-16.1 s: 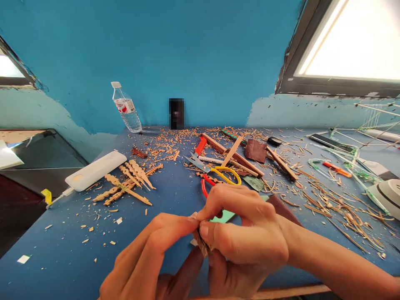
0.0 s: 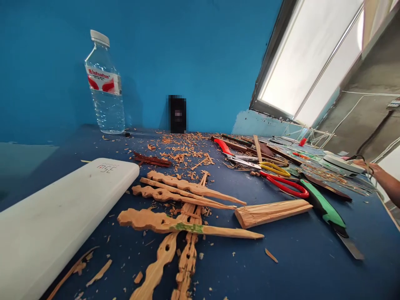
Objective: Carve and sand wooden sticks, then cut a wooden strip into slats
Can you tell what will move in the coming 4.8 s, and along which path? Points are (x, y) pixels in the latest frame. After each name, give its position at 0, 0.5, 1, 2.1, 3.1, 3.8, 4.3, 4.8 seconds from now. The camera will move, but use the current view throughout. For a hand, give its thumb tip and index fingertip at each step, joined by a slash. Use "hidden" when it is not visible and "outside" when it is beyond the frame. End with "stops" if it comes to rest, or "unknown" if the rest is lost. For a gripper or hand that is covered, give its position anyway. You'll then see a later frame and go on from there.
long grooved wooden strip: hidden hidden hidden outside outside outside outside (391, 202)
green and black utility knife: (326, 212) (326, 212) (326, 212) (326, 212) (339, 195) outside (319, 140) (331, 171)

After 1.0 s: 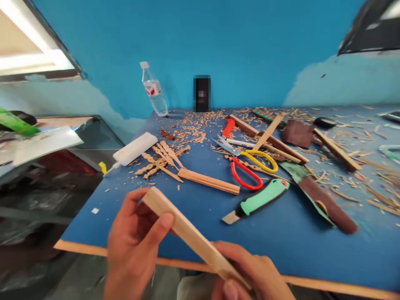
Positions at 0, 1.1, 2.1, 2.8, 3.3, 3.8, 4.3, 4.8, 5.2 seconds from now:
long grooved wooden strip: (195, 240) (221, 206) (195, 204) (227, 196) (226, 204) (242, 203) (246, 202) (231, 223) (285, 233)
green and black utility knife: (259, 200) (259, 200) (265, 196) (255, 219) (312, 143) (270, 177) (276, 220) (319, 198) (333, 168)
left hand: (164, 210)/(153, 199) (212, 189)/(203, 177) (207, 218)/(203, 214) (236, 222)/(225, 234) (244, 236)/(229, 220) (247, 235)/(229, 209) (256, 231)/(243, 211) (258, 235)/(239, 213) (272, 250)/(260, 236)
right hand: (218, 290)/(200, 250) (257, 262)/(249, 259) (267, 208)/(254, 192) (256, 239)/(247, 206) (317, 146)/(304, 137) (283, 180)/(277, 166) (285, 238)/(269, 209) (296, 211)/(292, 202) (326, 183)/(315, 168)

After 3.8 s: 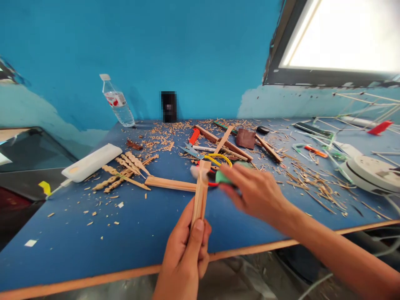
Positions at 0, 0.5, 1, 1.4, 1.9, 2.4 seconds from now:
long grooved wooden strip: (201, 200) (202, 198) (184, 215) (223, 213) (206, 177) (195, 196)
green and black utility knife: (224, 176) (227, 209) (250, 185) (255, 163) (228, 201) (248, 138)
left hand: (200, 224)/(193, 209) (206, 219)/(202, 207) (200, 217)/(192, 206) (210, 225)/(212, 223) (208, 205)/(205, 211) (203, 214)/(198, 216)
right hand: (226, 175)/(225, 166) (227, 218)/(218, 200) (230, 195)/(231, 190) (242, 172)/(240, 163) (222, 214)/(226, 198) (251, 140)/(251, 154)

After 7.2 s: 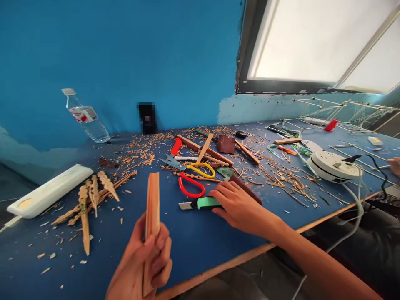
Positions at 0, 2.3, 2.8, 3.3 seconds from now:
long grooved wooden strip: (152, 231) hidden (189, 222) hidden
green and black utility knife: (207, 203) (225, 163) (216, 222) (244, 161)
right hand: (214, 209)/(209, 199) (228, 178)/(223, 162) (217, 235)/(205, 207) (246, 163)/(237, 155)

